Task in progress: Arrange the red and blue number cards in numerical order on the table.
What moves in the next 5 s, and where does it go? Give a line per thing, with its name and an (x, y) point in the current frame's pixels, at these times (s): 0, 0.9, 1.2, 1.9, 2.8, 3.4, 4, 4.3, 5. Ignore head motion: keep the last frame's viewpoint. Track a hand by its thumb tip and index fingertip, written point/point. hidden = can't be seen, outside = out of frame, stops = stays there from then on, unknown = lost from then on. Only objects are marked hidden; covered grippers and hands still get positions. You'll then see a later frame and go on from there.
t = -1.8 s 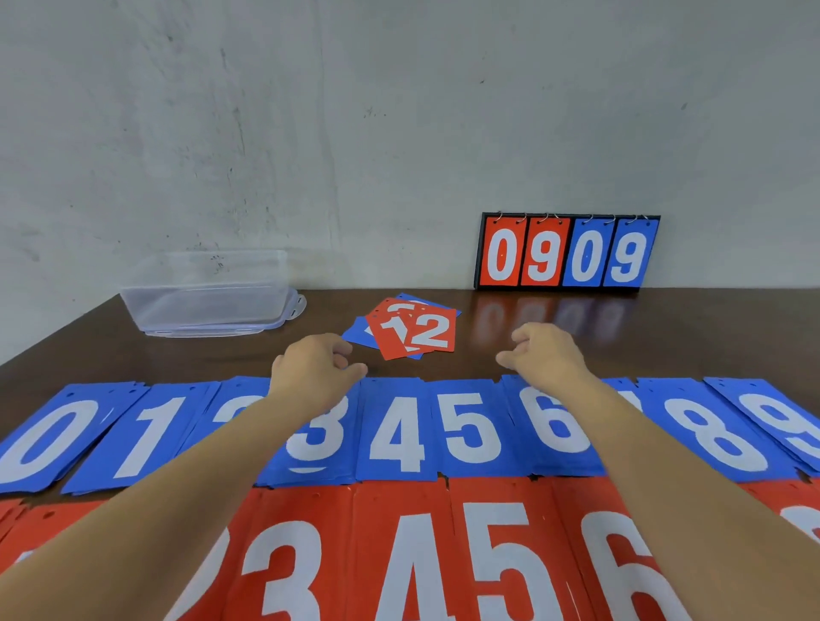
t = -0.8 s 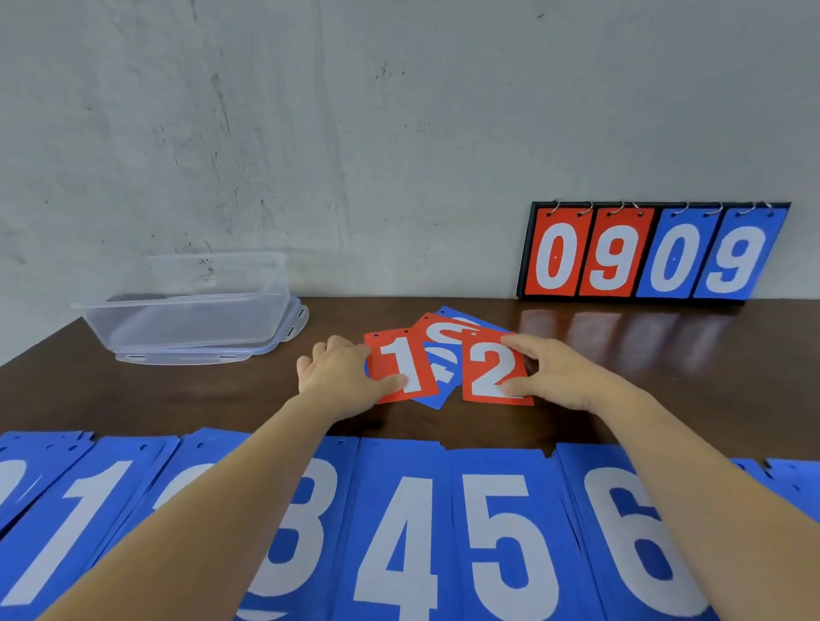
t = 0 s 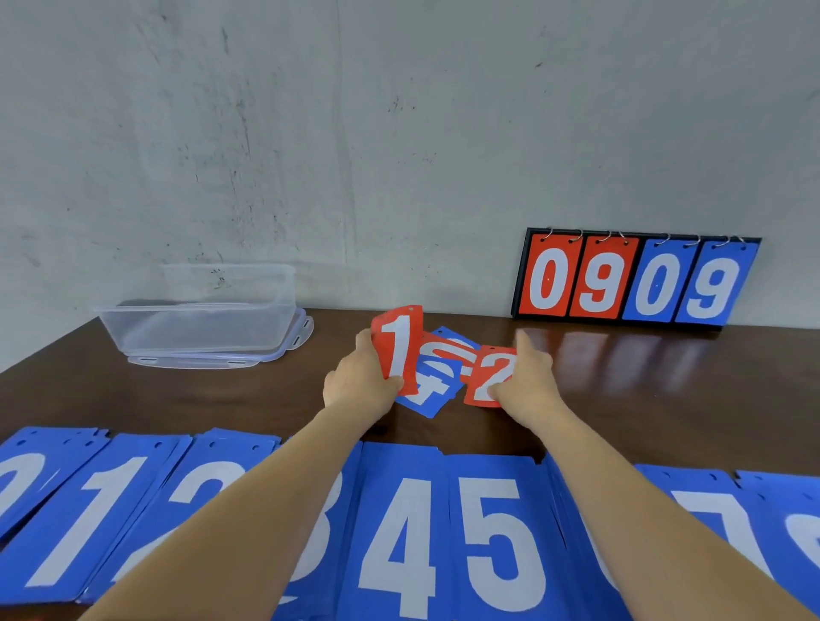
red number 1 card: (397, 348) (287, 368) (188, 429) outside outside outside stops
red number 2 card: (493, 376) (511, 367) (517, 466) outside outside outside stops
blue number 4 card: (430, 384) (430, 384) (430, 384) (430, 384) (430, 384) (430, 384) (430, 384) (400, 379) (412, 353)
left hand: (399, 375)/(370, 333) (259, 392)/(265, 387) (149, 467)/(167, 441) outside outside (126, 572)/(131, 463) (358, 390)/(332, 368) (356, 388)/(329, 368) (354, 386)/(326, 355)
right hand: (487, 388)/(519, 328) (540, 373)/(538, 382) (549, 489)/(553, 510) outside outside (328, 584)/(370, 520) (481, 391)/(500, 381) (415, 389)/(444, 338) (433, 367)/(438, 343)

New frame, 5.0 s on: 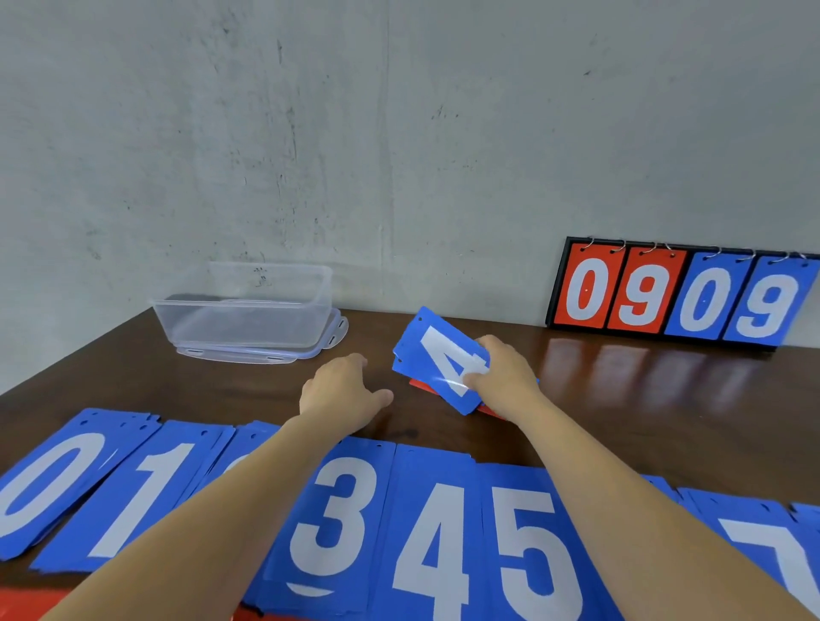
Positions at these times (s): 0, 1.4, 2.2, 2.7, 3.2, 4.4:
blue number 4 card: (445, 359) (562, 329) (545, 372) (442, 514) (447, 572) hidden
blue number 4 card: (402, 362) (458, 332) (425, 374) (393, 424) (418, 497) (432, 532)
blue number 3 card: hidden (486, 399) (486, 399) (486, 399) (486, 399) (483, 372)
left hand: (388, 388)/(362, 356) (435, 339)/(441, 341) (399, 378)/(401, 370) (363, 432)/(369, 422) (392, 498)/(393, 477) (418, 421)/(407, 409)
right hand: (466, 373)/(471, 350) (577, 353)/(576, 350) (564, 384)/(565, 379) (464, 531)/(490, 536) (505, 512)/(532, 538) (492, 388)/(522, 355)

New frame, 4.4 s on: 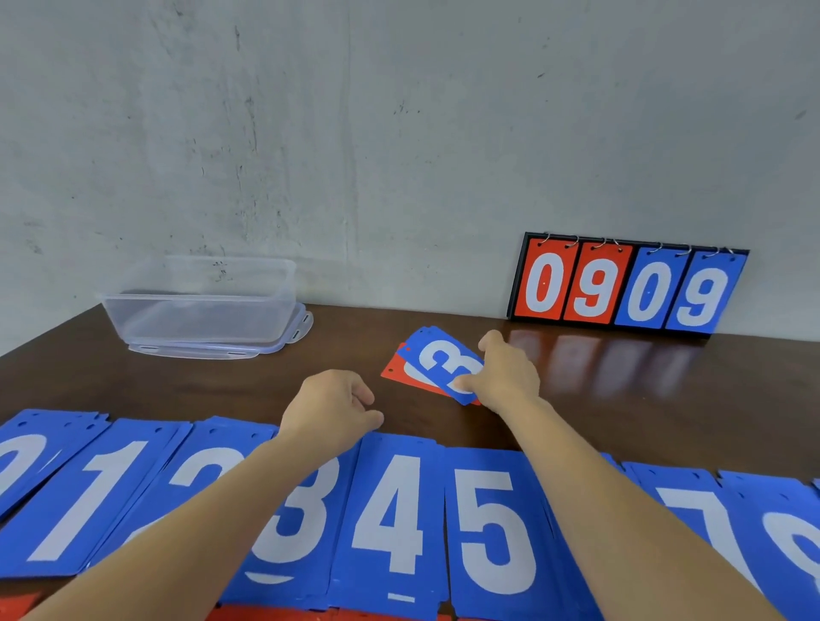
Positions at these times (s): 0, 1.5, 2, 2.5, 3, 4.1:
blue number 2 card: (407, 351) (381, 336) (279, 375) (178, 476) (177, 504) (177, 504)
blue number 3 card: (446, 362) (521, 295) (483, 322) (401, 393) (357, 422) (278, 496)
red number 0 card: (407, 371) (464, 297) (416, 328) (327, 396) (279, 424) outside
left hand: (381, 410)/(371, 399) (366, 347)/(374, 337) (255, 383)/(258, 385) (157, 470)/(151, 458) (209, 434)/(226, 444) outside
right hand: (454, 378)/(483, 345) (518, 316)/(534, 311) (483, 337)/(502, 331) (405, 414)/(418, 414) (364, 440)/(372, 445) (305, 520)/(338, 496)

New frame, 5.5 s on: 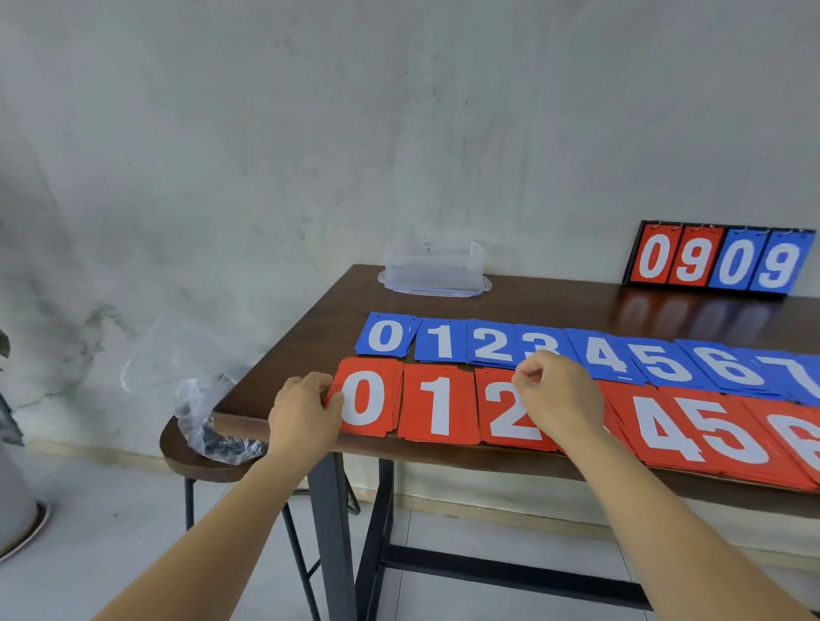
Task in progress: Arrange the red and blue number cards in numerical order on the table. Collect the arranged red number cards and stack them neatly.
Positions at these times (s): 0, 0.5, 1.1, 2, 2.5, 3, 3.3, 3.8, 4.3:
red number 0 card: (365, 396) (363, 395) (342, 404) hidden hidden hidden hidden hidden hidden
stack of red 0 cards: (365, 398) (365, 398) (341, 405) (309, 486) (305, 493) (328, 472) (360, 454) (370, 453) (373, 443)
stack of red 1 cards: (438, 403) (438, 403) (438, 403) (438, 403) (424, 400) (393, 431) (398, 423) hidden hidden
stack of red 2 cards: (510, 410) (510, 410) (510, 410) (510, 410) (510, 410) (510, 410) (510, 410) (510, 410) (494, 405)
left hand: (339, 388)/(327, 375) (316, 381)/(296, 363) (281, 407)/(279, 394) (315, 483)/(296, 458) (309, 494)/(289, 471) (332, 473)/(311, 454) (354, 449)/(334, 438) (367, 453)/(350, 436) (370, 445)/(355, 425)
right hand: (523, 367)/(520, 370) (430, 359)/(446, 333) (349, 395)/(356, 391) (325, 475)/(292, 449) (415, 427)/(414, 400) (415, 421)/(395, 394) (412, 419)/(406, 386) (405, 440)/(387, 408) (465, 441)/(473, 406)

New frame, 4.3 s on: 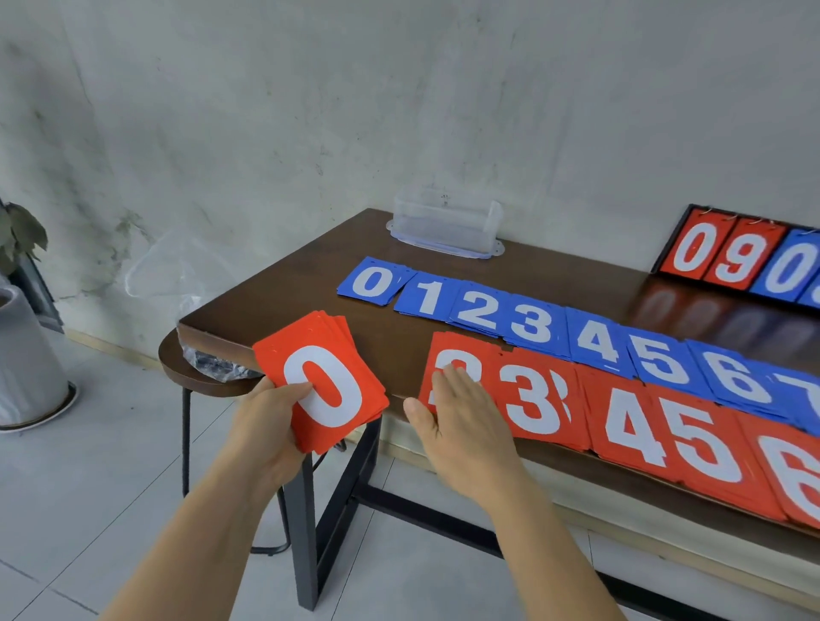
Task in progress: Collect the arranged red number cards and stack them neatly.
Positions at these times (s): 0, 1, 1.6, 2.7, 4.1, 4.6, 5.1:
stack of red 0 cards: (322, 382) (371, 398) (358, 404) (378, 415) (418, 427) (437, 424) (456, 420)
stack of red 2 cards: (457, 369) (420, 377) hidden hidden hidden hidden hidden
red number 3 card: (528, 398) (472, 367) (465, 365) (460, 366) hidden hidden hidden
stack of red 3 cards: (541, 399) (541, 399) (541, 399) (541, 399) (454, 391) hidden hidden
stack of red 4 cards: (628, 425) (628, 425) (628, 425) (628, 425) (628, 425) (628, 425) (575, 413)
left hand: (315, 382)/(306, 360) (364, 391)/(352, 372) (351, 397)/(333, 381) (367, 406)/(358, 395) (401, 416)/(389, 409) (431, 416)/(415, 403) (457, 415)/(439, 398)
right hand: (409, 396)/(433, 365) (443, 385)/(428, 356) (457, 383)/(445, 359) (457, 386)/(446, 387) (472, 391)/(446, 340) (574, 408)/(553, 378) (589, 452)/(563, 411)

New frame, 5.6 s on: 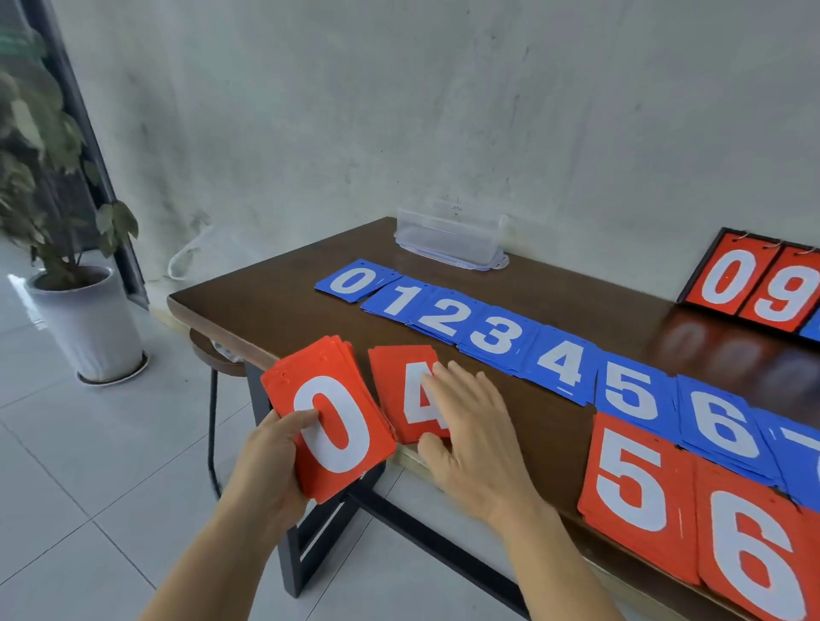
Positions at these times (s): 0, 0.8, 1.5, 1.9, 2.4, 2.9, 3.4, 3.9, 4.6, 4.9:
stack of red 0 cards: (329, 419) (365, 426) (381, 452) (399, 477) (438, 473) (453, 483) (477, 502) (496, 514) (537, 507) (550, 518)
stack of red 5 cards: (637, 484) (637, 484) (571, 459) (483, 433) (480, 434) hidden hidden hidden hidden hidden
stack of red 6 cards: (753, 551) (753, 551) (753, 551) (753, 551) (753, 551) (753, 551) (673, 516) (581, 472) hidden hidden
left hand: (319, 408)/(312, 398) (350, 413)/(344, 397) (372, 430)/(353, 407) (387, 450)/(360, 427) (434, 440)/(389, 421) (459, 463)/(416, 435) (488, 486)/(441, 452) (505, 501)/(464, 463) (537, 482)/(465, 442) (539, 496)/(479, 438)
right hand: (423, 425)/(417, 370) (393, 453)/(415, 415) (530, 514)/(549, 491) (475, 541)/(468, 451) (489, 535)/(486, 417) (592, 575)/(618, 451) outside/(659, 532) (580, 614)/(576, 481) (595, 579)/(596, 459) (628, 597)/(618, 474)

